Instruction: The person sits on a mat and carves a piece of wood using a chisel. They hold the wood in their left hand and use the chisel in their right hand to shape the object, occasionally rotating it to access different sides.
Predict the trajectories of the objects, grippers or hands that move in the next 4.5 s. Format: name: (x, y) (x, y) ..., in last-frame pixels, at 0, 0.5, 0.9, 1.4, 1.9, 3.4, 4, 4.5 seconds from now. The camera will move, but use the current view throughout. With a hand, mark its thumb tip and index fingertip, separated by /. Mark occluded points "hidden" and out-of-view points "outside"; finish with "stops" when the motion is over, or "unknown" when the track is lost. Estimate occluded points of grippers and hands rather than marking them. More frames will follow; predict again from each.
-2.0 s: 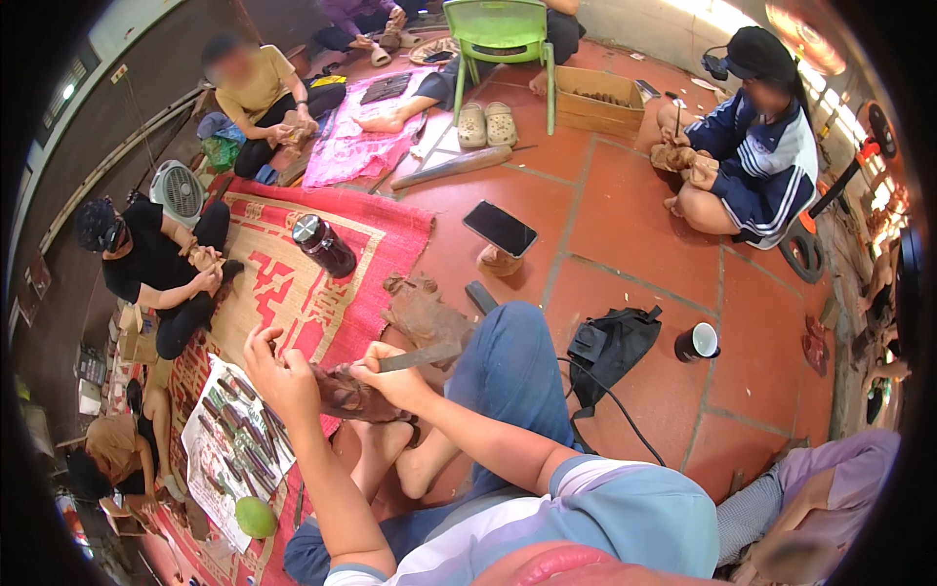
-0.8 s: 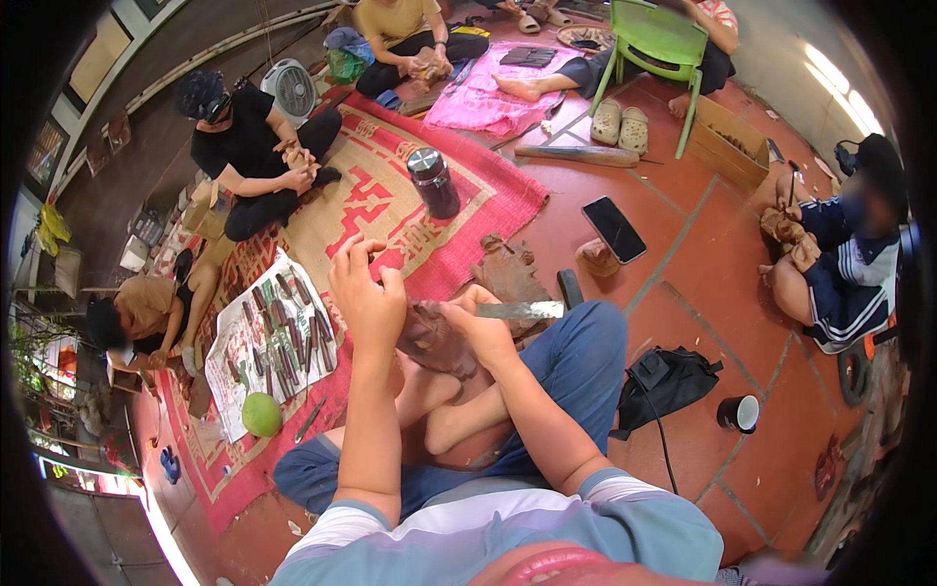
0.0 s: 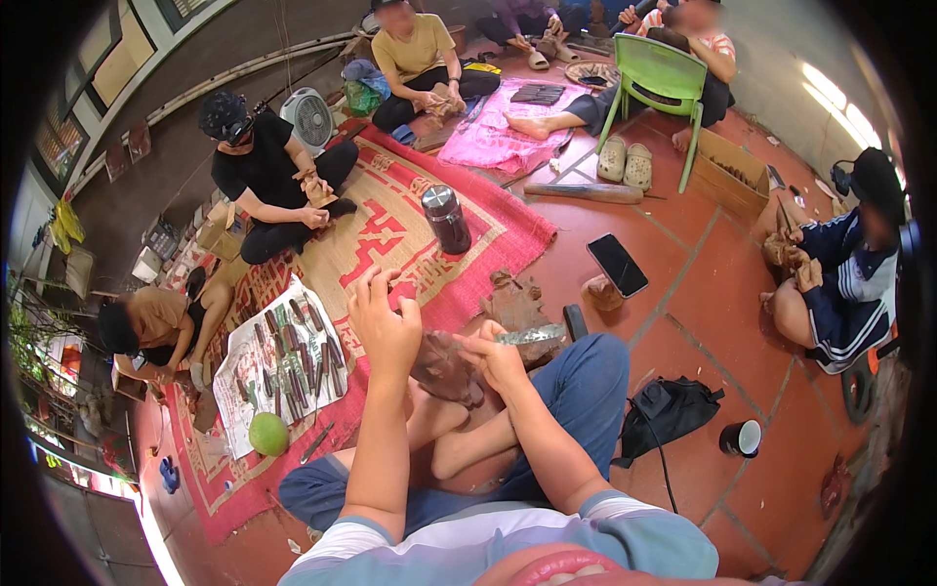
flat metal chisel: (515, 338) (514, 342) (511, 335) (505, 335) (519, 336) (506, 323) (506, 317) (507, 313)
right hand: (465, 333)/(487, 340) (467, 336)/(486, 343) (449, 338)/(469, 343) (445, 334)/(470, 339) (459, 334)/(483, 340) (451, 331)/(475, 330) (455, 329)/(477, 327) (458, 323)/(476, 322)

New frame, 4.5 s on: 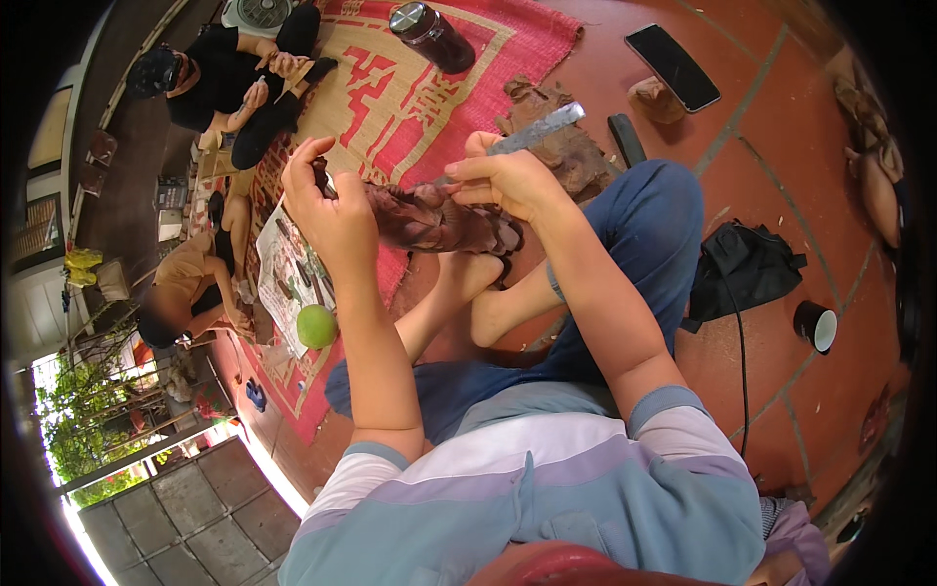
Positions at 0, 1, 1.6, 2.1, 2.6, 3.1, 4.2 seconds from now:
flat metal chisel: (518, 141) (525, 185) (532, 191) (536, 194) (522, 188) (531, 181) (521, 150)
right hand: (450, 168)/(478, 161) (449, 187)/(484, 190) (454, 190)/(486, 195) (461, 191)/(491, 200) (444, 188)/(476, 196) (448, 188)/(480, 188) (451, 170)/(481, 166)

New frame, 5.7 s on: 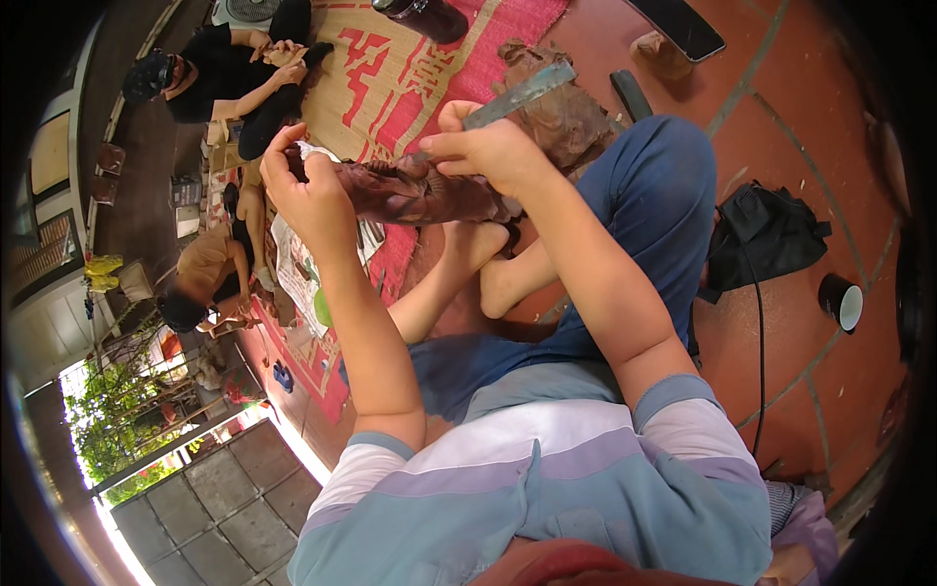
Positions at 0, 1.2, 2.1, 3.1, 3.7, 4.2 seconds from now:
dark brown carved wooden statue: (404, 190) (408, 185) (469, 184) (440, 156) stops
flat metal chisel: (504, 104) (522, 153) (549, 143) (593, 214) (654, 185) (607, 165)
left hand: (312, 154)/(303, 131) (316, 155)/(305, 128) (449, 194)/(425, 141) (460, 353)/(462, 354) (230, 368)/(232, 342) (298, 179)/(280, 135)
right hand: (425, 147)/(457, 136) (444, 154)/(477, 161) (489, 140)/(503, 137) (518, 190)/(521, 182) (587, 149)/(590, 145) (546, 153)/(564, 154)

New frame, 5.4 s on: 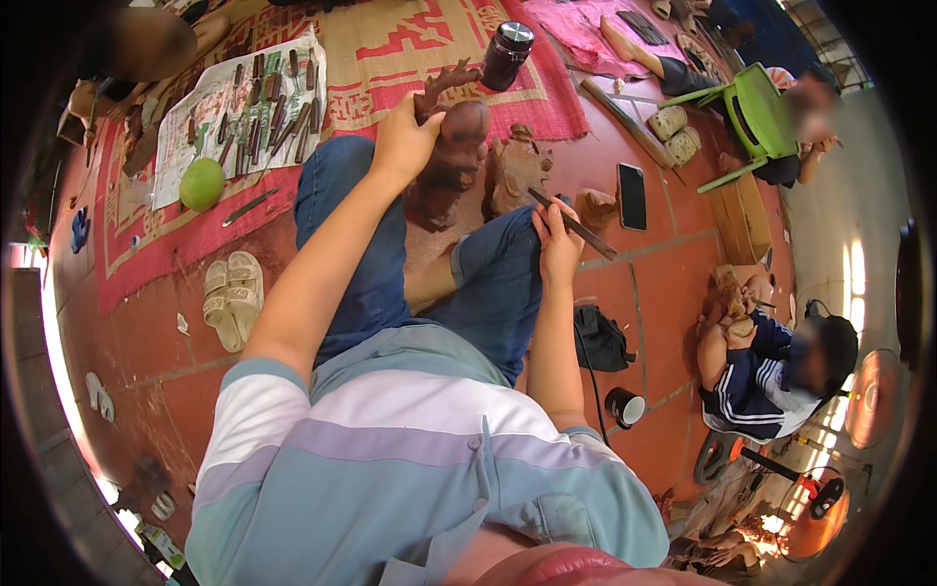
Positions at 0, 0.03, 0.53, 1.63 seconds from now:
dark brown carved wooden statue: (451, 154) (452, 154) (432, 156) (436, 156)
flat metal chisel: (572, 224) (574, 227) (570, 218) (535, 178)
left hand: (443, 114)/(429, 100) (441, 114)/(427, 101) (400, 126)/(401, 108) (428, 95)/(428, 82)
right hand: (558, 207)/(553, 199) (560, 207)/(554, 200) (549, 202)/(552, 201) (470, 158)/(483, 163)

